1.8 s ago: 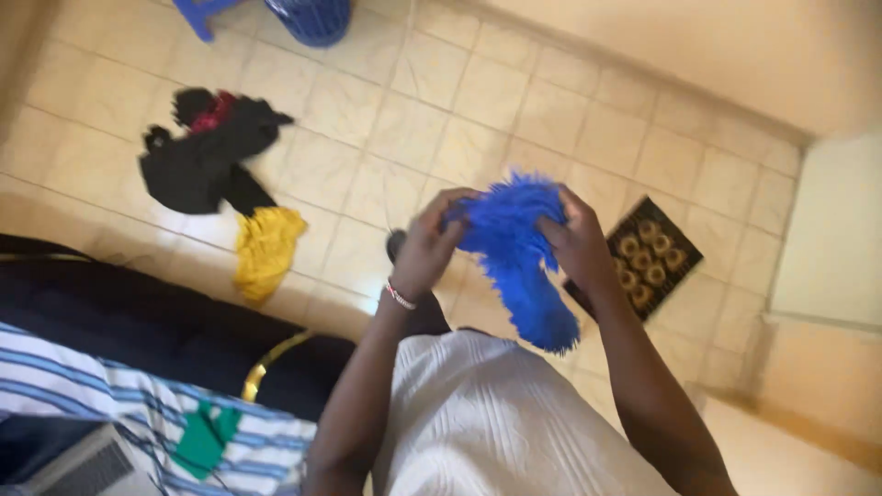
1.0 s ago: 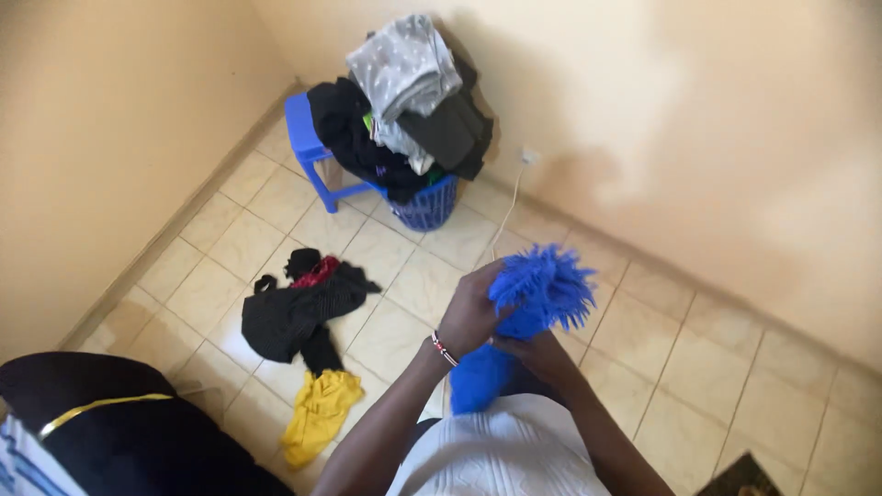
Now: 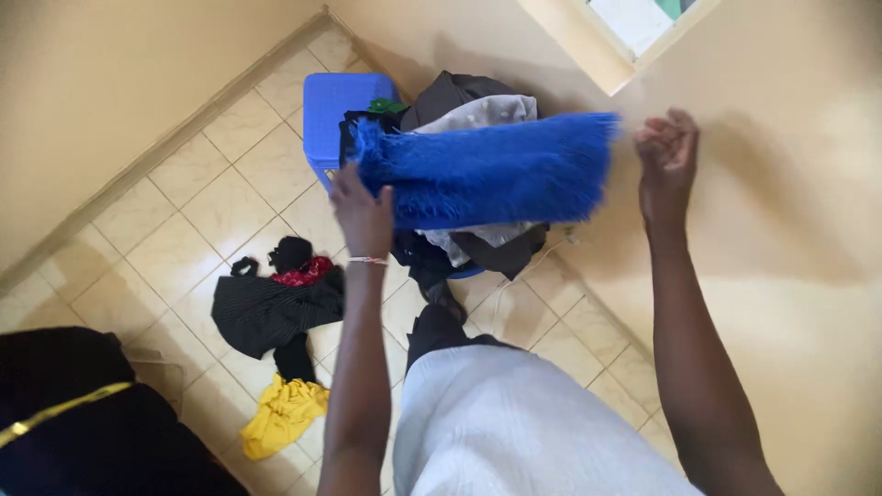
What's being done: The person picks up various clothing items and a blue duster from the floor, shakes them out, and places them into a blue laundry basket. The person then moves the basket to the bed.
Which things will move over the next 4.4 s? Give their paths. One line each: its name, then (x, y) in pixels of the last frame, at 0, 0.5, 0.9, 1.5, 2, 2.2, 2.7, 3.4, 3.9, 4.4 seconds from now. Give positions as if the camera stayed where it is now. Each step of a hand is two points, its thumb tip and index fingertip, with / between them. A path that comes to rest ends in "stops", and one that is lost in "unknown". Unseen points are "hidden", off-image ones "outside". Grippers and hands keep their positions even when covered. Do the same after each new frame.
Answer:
blue fluffy cloth: (485, 172) (465, 171) (465, 151) stops
black pinstriped garment: (271, 309) (271, 309) (271, 309) (271, 309) (271, 309) (271, 309) (271, 309) (313, 379) (349, 439) (335, 417)
left hand: (388, 186)/(356, 163) (512, 199)/(502, 160) (501, 196)/(490, 170) (472, 481)/(452, 471) outside outside outside (286, 421)/(292, 421) (275, 433)/(276, 419) outside
right hand: (651, 137)/(667, 119) (552, 202)/(555, 189) (553, 222)/(543, 209) (490, 433)/(476, 422) outside outside (297, 433)/(298, 427) (324, 348)/(331, 345) outside outside

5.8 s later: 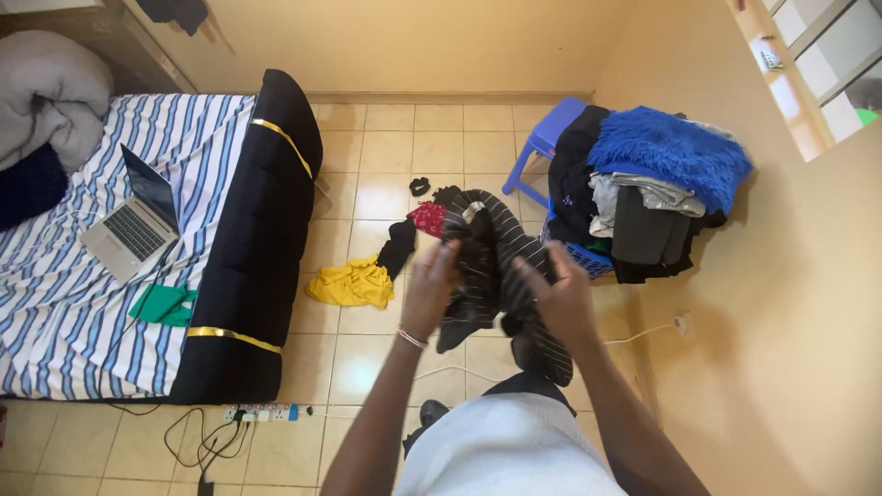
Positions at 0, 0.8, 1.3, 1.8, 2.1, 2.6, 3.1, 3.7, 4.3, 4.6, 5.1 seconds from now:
black pinstriped garment: (499, 276) (481, 287) (602, 297) (655, 155) stops
yellow garment: (351, 284) (351, 284) (351, 284) (351, 284) (351, 284) (351, 284) (351, 284) (377, 296) (324, 272) (402, 254) (493, 185)
left hand: (453, 245)/(466, 250) (460, 192)/(464, 182) (587, 255)/(597, 261) (587, 246)/(571, 240) (477, 301)/(462, 304) (395, 361)/(391, 365) (380, 326)/(383, 331) (362, 308)/(363, 313) (351, 267)/(347, 263) (359, 225)/(372, 217) (483, 148)/(472, 130)
right hand: (519, 262)/(530, 254) (558, 334)/(513, 330) (695, 222)/(661, 214) (692, 121)/(702, 115) (537, 250)/(529, 247) (450, 261)/(447, 259) (406, 276)/(407, 279) (392, 293)/(396, 298) (374, 256)/(368, 268) (395, 290)/(400, 255) (488, 225)/(488, 210)

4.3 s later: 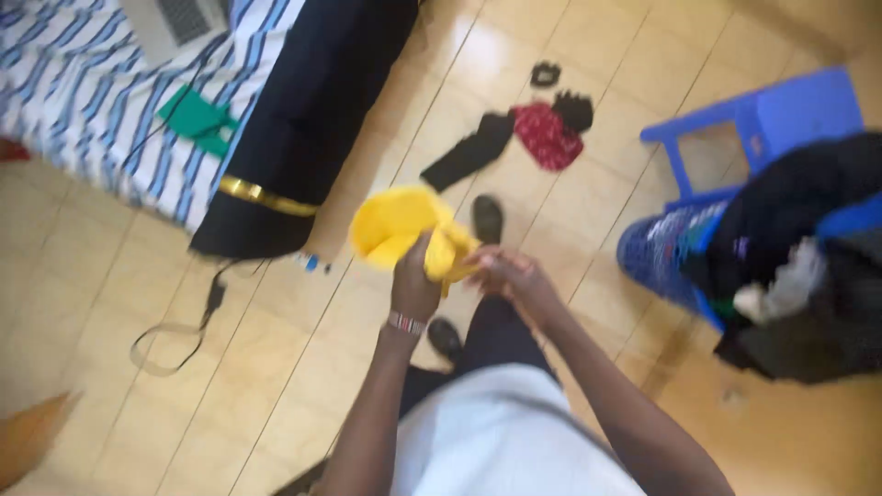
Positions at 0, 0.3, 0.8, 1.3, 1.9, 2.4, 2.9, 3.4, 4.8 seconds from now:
yellow garment: (409, 231) (527, 318) (728, 318) (771, 371) (689, 366) (621, 321) (650, 386) (675, 328) outside
left hand: (446, 252)/(442, 235) (511, 340)/(527, 297) (865, 493)/(840, 368) (849, 452)/(860, 396) (848, 453)/(868, 424) (706, 421)/(708, 379) outside/(653, 441) (658, 359)/(678, 324) (750, 292)/(728, 274)
right hand: (483, 268)/(466, 265) (491, 350)/(521, 307) (658, 331)/(670, 305) outside/(861, 364) (712, 435)/(695, 399) (601, 430)/(605, 377) outside/(795, 479) outside/(828, 491) outside

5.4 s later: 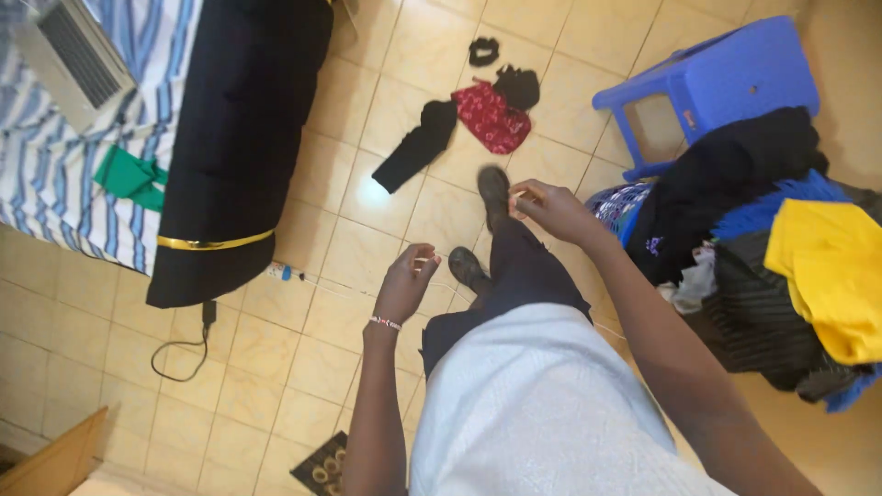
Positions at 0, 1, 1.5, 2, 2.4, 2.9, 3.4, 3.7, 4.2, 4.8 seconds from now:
plain black garment: (416, 145) (404, 142) (411, 158) (475, 380) (451, 422) (457, 463) (706, 437) outside outside (845, 384)
left hand: (439, 259)/(432, 252) (401, 161)/(400, 164) (400, 188)/(387, 169) (422, 414)/(423, 396) (307, 251)/(289, 222) (406, 403)/(421, 349) (611, 423)/(604, 394) (813, 436)/(804, 394) (551, 306)/(542, 291) (415, 277)/(408, 270)
right hand: (515, 207)/(514, 198) (426, 128)/(427, 129) (412, 223)/(405, 198) (545, 323)/(488, 284) outside outside/(442, 456) outside/(779, 455) outside (858, 303)/outside (494, 239)/(494, 223)

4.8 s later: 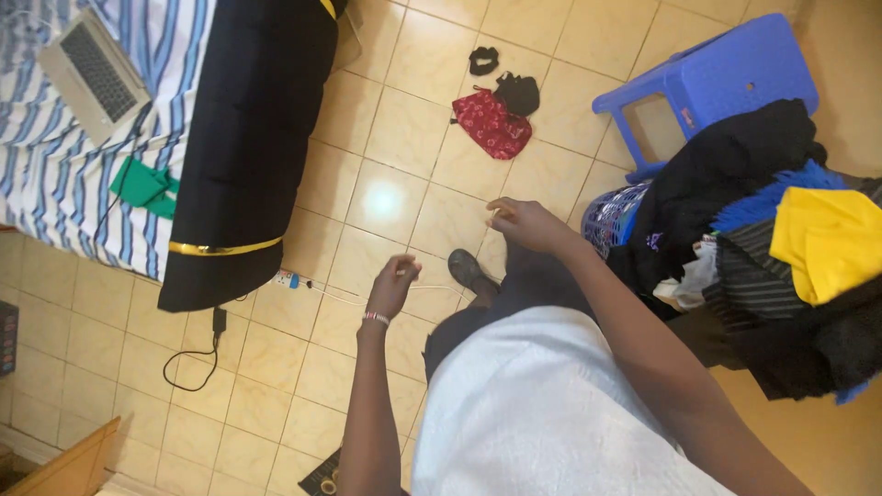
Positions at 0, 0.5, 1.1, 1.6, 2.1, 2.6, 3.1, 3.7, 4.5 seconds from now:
red floral cloth: (491, 124) (491, 124) (496, 142) (442, 134) (456, 345) (424, 373) (441, 366) (407, 398) (537, 353)
left hand: (419, 264)/(412, 259) (432, 231)/(434, 235) (443, 152)/(442, 155) (458, 203)/(450, 172) (430, 333)/(443, 306) (303, 293)/(324, 290) (422, 433)/(424, 410) (337, 468)/(349, 453) (504, 370)/(523, 342)
right hand: (493, 222)/(492, 209) (490, 168)/(494, 164) (483, 143)/(485, 149) (464, 169)/(466, 186) (447, 328)/(437, 301) (473, 394)/(461, 371) (456, 351)/(449, 336) (420, 381)/(407, 363) (564, 477)/(618, 390)

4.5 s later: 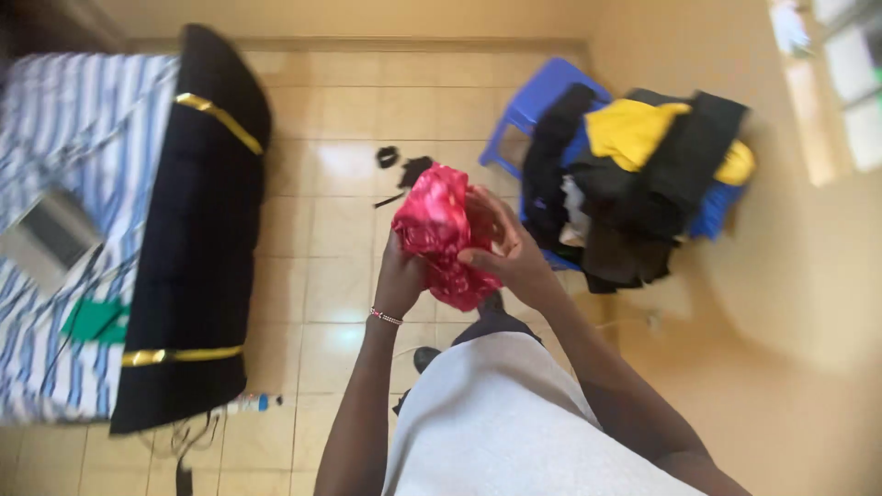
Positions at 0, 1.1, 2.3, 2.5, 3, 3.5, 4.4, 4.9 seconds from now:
red floral cloth: (444, 234) (649, 130) stops
black cap with straps: (416, 169) (416, 169) (424, 183) (409, 158) (377, 137) (466, 122) (730, 132) (723, 116)
left hand: (422, 253)/(427, 224) (415, 196)/(412, 200) (377, 184)/(378, 191) (379, 163)/(384, 169) (379, 167)/(364, 145) (440, 145)/(451, 124) (651, 212)/(668, 177) (546, 166)/(545, 155)
right hand: (462, 256)/(477, 188) (457, 196)/(456, 183) (433, 193)/(433, 192) (420, 179)/(417, 179) (399, 134)/(395, 141) (479, 150)/(494, 134) (711, 175)/(772, 170) (580, 133)/(582, 119)

